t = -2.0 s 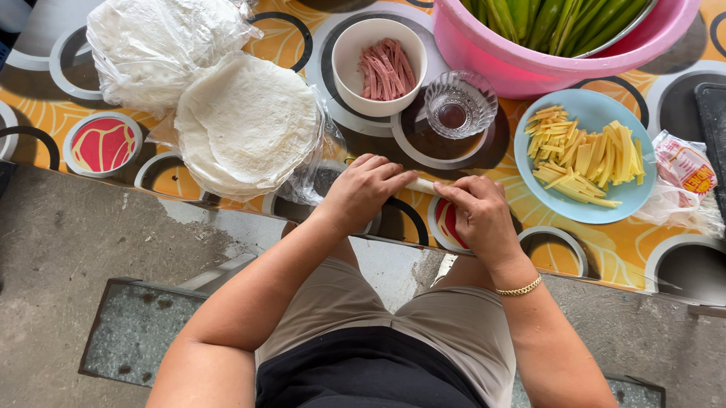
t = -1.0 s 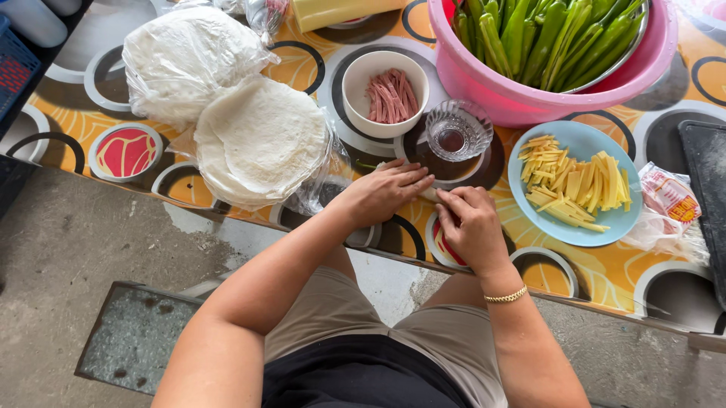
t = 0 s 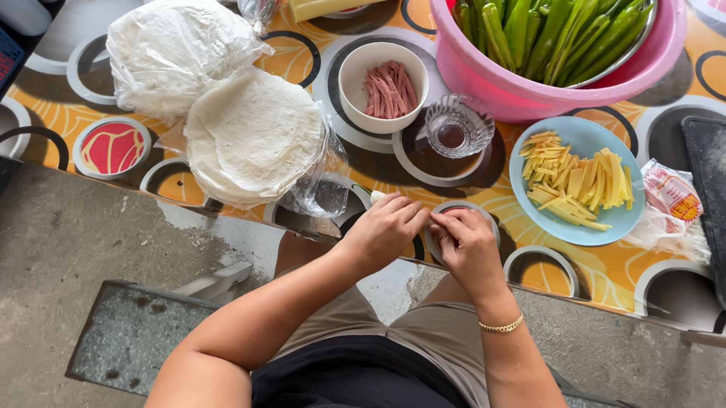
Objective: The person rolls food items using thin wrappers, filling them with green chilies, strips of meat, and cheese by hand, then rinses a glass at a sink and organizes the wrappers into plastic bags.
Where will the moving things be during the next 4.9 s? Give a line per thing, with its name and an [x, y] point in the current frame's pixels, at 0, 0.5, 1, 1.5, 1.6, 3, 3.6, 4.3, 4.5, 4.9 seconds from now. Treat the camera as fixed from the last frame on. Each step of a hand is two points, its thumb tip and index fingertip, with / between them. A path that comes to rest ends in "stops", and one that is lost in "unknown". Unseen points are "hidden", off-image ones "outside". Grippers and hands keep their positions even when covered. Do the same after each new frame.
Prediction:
rolled wrapper with green chili: [422, 218] [423, 212] [426, 210] [433, 210] [428, 207] [424, 215] [416, 208] [407, 204] [405, 212] [371, 213]
stack of round thin wrappers: [254, 135] [254, 135] [254, 135] [254, 135] [254, 135] [254, 135] [254, 135] [254, 135] [254, 135] [271, 142]
left hand: [411, 227]/[424, 208] [414, 221]/[425, 204] [415, 216]/[427, 199] [418, 208]/[443, 189] [434, 237]/[442, 197] [445, 243]/[431, 187] [423, 194]/[431, 194] [356, 225]/[363, 206] [261, 200]/[257, 182] [243, 161]/[198, 169]
right hand: [435, 228]/[434, 215] [442, 223]/[435, 210] [438, 224]/[438, 211] [507, 208]/[500, 199] [494, 213]/[487, 204] [488, 224]/[482, 218] [504, 214]/[496, 207] [426, 215]/[434, 201] [422, 214]/[431, 200] [301, 231]/[310, 177]

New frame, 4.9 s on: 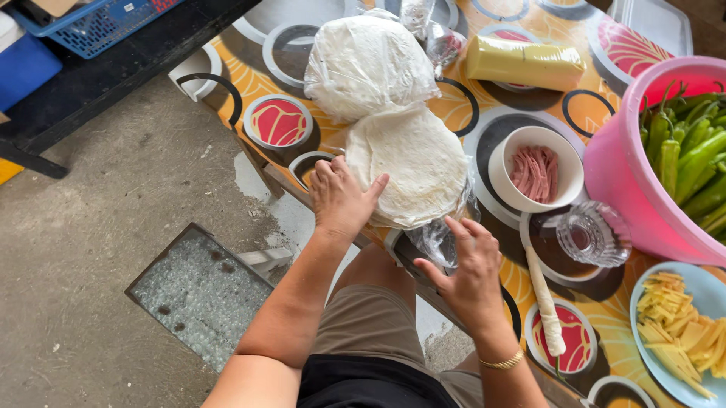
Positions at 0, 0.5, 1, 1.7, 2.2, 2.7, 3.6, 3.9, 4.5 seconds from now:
stack of round thin wrappers: [407, 165] [409, 155] [413, 147] [438, 163] [471, 158] [536, 157] [514, 190] stops
clear plastic bag: [440, 238] [358, 149] [374, 170] [394, 186] [404, 164] [302, 172] [314, 129] [350, 147] [361, 131]
left hand: [385, 176]/[340, 165] [351, 140]/[358, 136] [334, 145]/[342, 143] [387, 142]/[395, 139] [354, 126]/[361, 125] [237, 165]/[216, 155] [333, 159]/[341, 156] [388, 190]/[382, 186] [389, 163]/[387, 146]
right hand: [421, 260]/[452, 218] [361, 194]/[388, 148] [414, 166]/[417, 147] [393, 162]/[436, 116] [485, 152]/[504, 112] [565, 137]/[596, 90] [546, 176]/[572, 134] [543, 180]/[570, 136] [544, 183]/[575, 141]

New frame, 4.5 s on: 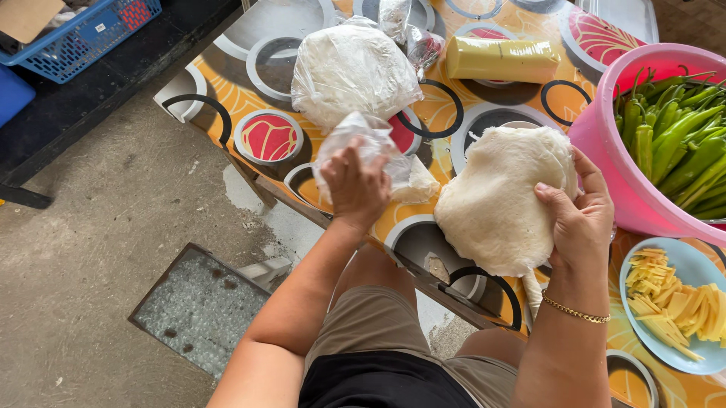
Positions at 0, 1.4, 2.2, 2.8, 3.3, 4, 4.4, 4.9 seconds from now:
clear plastic bag: [356, 142] [375, 154] [347, 145] [364, 144] [370, 142] [372, 252] stops
torn wrapper scrap: [412, 181] [412, 181] [412, 181] [412, 181] [412, 181] [381, 168] [385, 170] [395, 180]
left hand: [386, 173]/[383, 155] [369, 197]/[389, 197] [406, 177]/[369, 155] [402, 190]/[389, 184] [399, 186]/[391, 182] [402, 198]/[397, 193] [389, 192]/[392, 190] [400, 188]/[405, 174]

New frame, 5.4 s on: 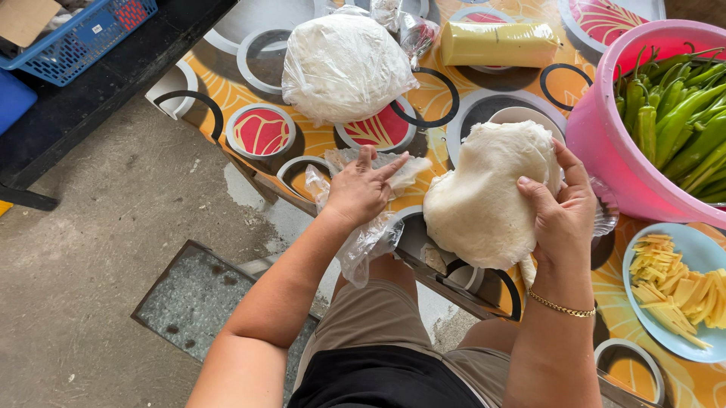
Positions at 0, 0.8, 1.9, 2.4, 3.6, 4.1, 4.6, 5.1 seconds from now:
stack of round thin wrappers: [491, 194] [495, 187] [495, 146] [386, 183] stops
clear plastic bag: [363, 241] [359, 245] [326, 233] [331, 268] [476, 294] [454, 316] [465, 331] [474, 344]
torn wrapper scrap: [386, 169] [386, 175] [380, 187] hidden hidden hidden hidden hidden
left hand: [387, 180]/[401, 157] [395, 194]/[387, 192] [329, 171]/[328, 161] [271, 221]/[284, 207] [445, 338]/[446, 315] [445, 375]/[448, 352] [412, 319]/[423, 304] [416, 337]/[417, 328]
right hand: [522, 182]/[550, 138] [526, 173]/[554, 129] [508, 127]/[525, 75] [331, 211]/[329, 173] [485, 342]/[508, 318] [483, 347]/[494, 347] [486, 388]/[491, 358] [534, 359]/[536, 349]

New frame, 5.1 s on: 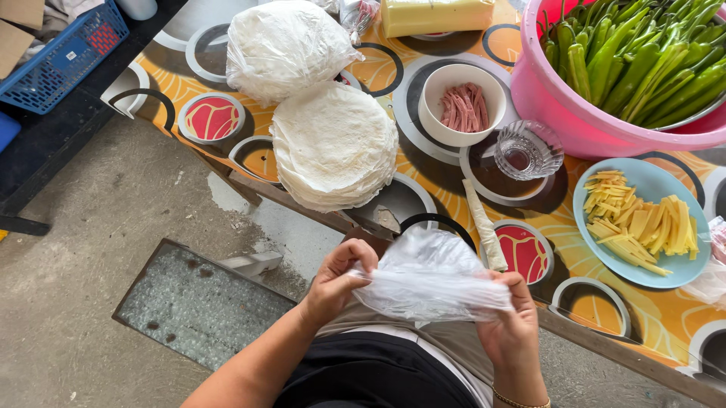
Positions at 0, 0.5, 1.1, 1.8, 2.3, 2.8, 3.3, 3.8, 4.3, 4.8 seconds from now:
rolled wrapper with green chili: [484, 226] [484, 226] [486, 225] [487, 223] [466, 218] [468, 224] [467, 211] [487, 218] [472, 216] [468, 213]
clear plastic bag: [431, 281] [441, 269] [411, 213] [409, 164] [429, 204] [432, 201] [438, 201] stops
left hand: [370, 277]/[369, 268] [389, 272]/[395, 246] [359, 222]/[360, 213] [387, 200]/[384, 152] [399, 239]/[414, 182] [427, 238]/[435, 208] [422, 230]/[433, 194] [431, 233]/[433, 225] [433, 235]/[427, 201] [434, 239]/[426, 205]
right hand: [495, 293]/[496, 282] [484, 286]/[483, 275] [466, 229]/[465, 202] [490, 255]/[500, 234] [462, 224]/[475, 213] [490, 229]/[496, 222] [463, 218]/[474, 204] [503, 209]/[494, 209] [468, 228]/[475, 207] [474, 224]/[473, 208]

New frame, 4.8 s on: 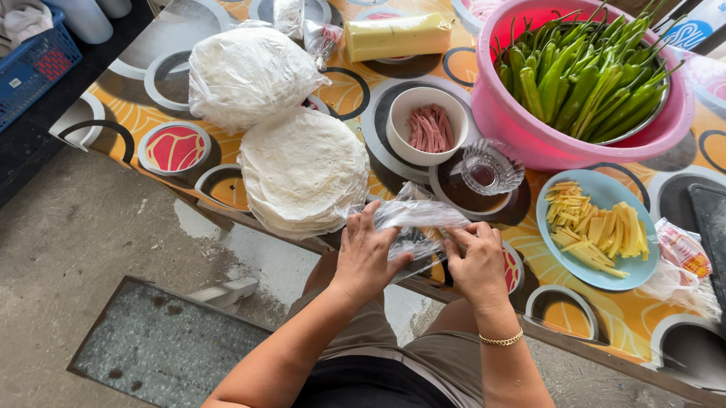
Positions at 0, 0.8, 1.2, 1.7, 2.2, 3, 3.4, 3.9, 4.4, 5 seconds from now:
rolled wrapper with green chili: [440, 232] [454, 237] [423, 226] [367, 104] [332, 44] [329, 32] [329, 32] [329, 32] hidden hidden
clear plastic bag: [414, 224] [411, 235] [402, 231] [330, 91] [303, 45] [317, 56] [317, 56] [317, 56] [317, 56] hidden
left hand: [410, 259]/[399, 226] [398, 261]/[390, 222] [391, 251]/[393, 213] [315, 135]/[310, 68] [266, 91]/[251, 55] [209, 153]/[198, 126] [210, 182]/[197, 159] [213, 194]/[202, 173] [65, 149]/[64, 127] outside
right hand: [446, 242]/[445, 226] [491, 240]/[491, 226] [438, 240]/[449, 220] [372, 116]/[381, 108] [353, 97]/[365, 91] [334, 143]/[335, 138] [333, 133]/[333, 125] [341, 168]/[342, 163] [226, 135]/[228, 133] [172, 131]/[181, 126]

